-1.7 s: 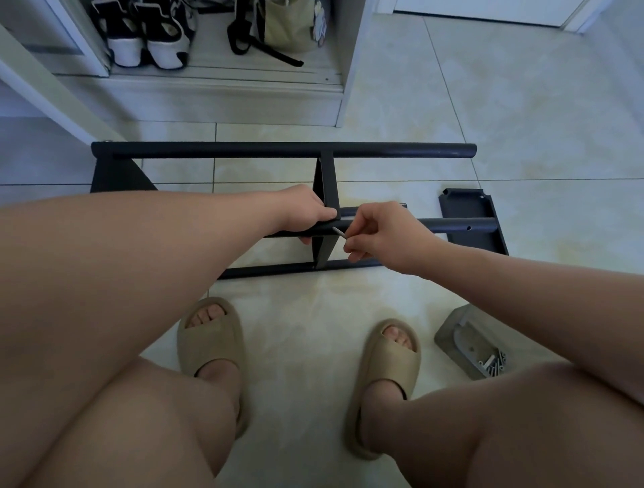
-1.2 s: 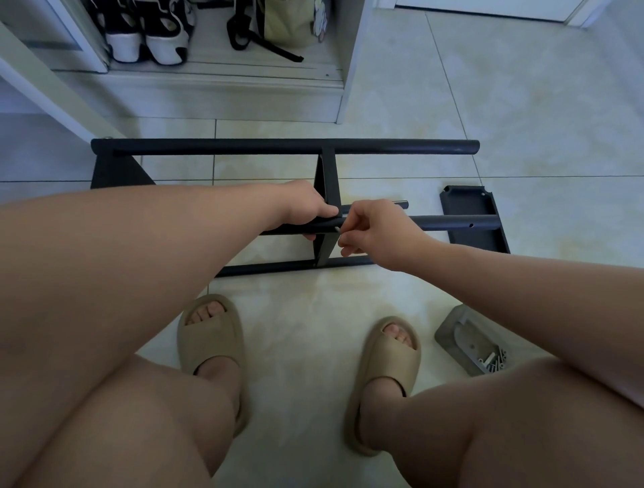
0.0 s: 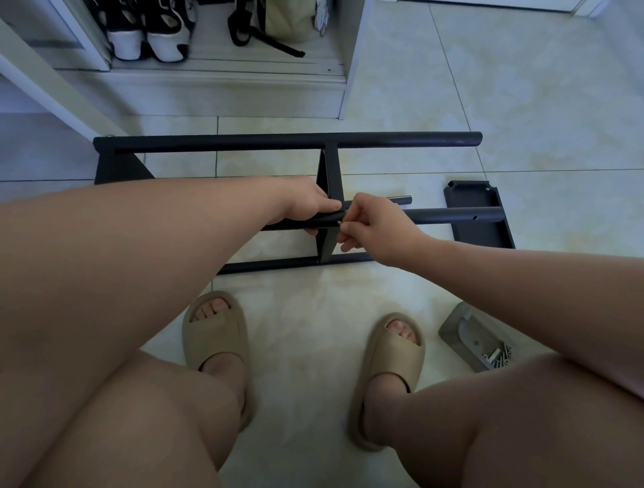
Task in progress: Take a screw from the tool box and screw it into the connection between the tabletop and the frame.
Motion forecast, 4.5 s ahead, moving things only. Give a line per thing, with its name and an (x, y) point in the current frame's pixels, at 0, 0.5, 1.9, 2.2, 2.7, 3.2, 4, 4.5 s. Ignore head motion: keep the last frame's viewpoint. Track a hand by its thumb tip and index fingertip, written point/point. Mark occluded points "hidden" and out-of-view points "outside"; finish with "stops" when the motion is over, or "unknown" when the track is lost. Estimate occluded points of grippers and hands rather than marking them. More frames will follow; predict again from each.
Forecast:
black metal table frame with shelves: (330, 181) (331, 181) (330, 182) (329, 180) (327, 200) stops
left hand: (339, 201)/(328, 222) (337, 201)/(327, 221) (340, 203)/(329, 219) (338, 199)/(324, 211) (447, 225)/(435, 221) (469, 324)/(461, 303) (466, 320)/(461, 317) (468, 319)/(460, 318)
right hand: (348, 225)/(351, 228) (346, 223)/(349, 228) (338, 218)/(359, 213) (348, 227)/(350, 215) (522, 327)/(507, 277) (530, 355)/(517, 325) (467, 319)/(462, 315) (470, 321)/(465, 313)

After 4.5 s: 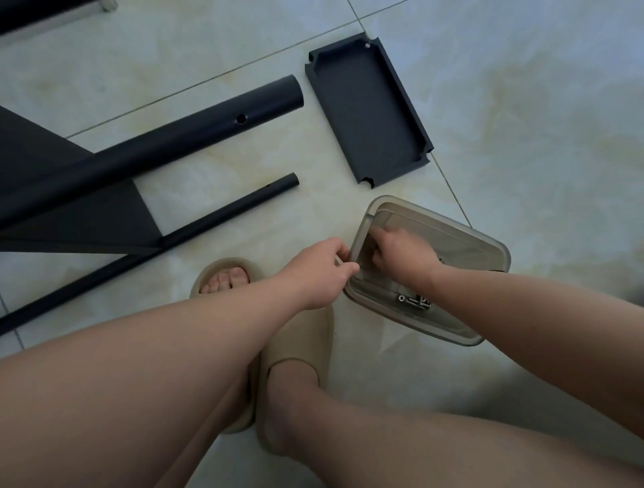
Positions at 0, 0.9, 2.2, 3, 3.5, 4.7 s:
black metal table frame with shelves: (80, 183) (80, 183) (80, 183) (74, 169) (94, 206) (102, 199)
left hand: (357, 261)/(350, 260) outside/(167, 255) outside outside/(6, 245) outside/(29, 293) (16, 287)/(64, 287)
right hand: (378, 248)/(374, 238) (42, 341)/(22, 316) outside outside outside outside

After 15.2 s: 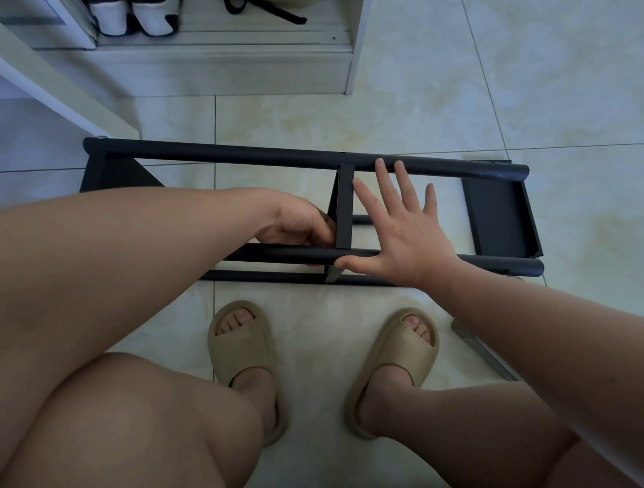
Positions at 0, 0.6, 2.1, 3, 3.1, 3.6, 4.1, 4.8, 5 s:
left hand: (328, 252)/(344, 253) (325, 250)/(339, 242) (329, 248)/(343, 244) (327, 247)/(341, 244) (327, 247)/(341, 245) (327, 249)/(338, 252) (330, 247)/(335, 252) (325, 246)/(335, 243) (335, 243)/(344, 249)

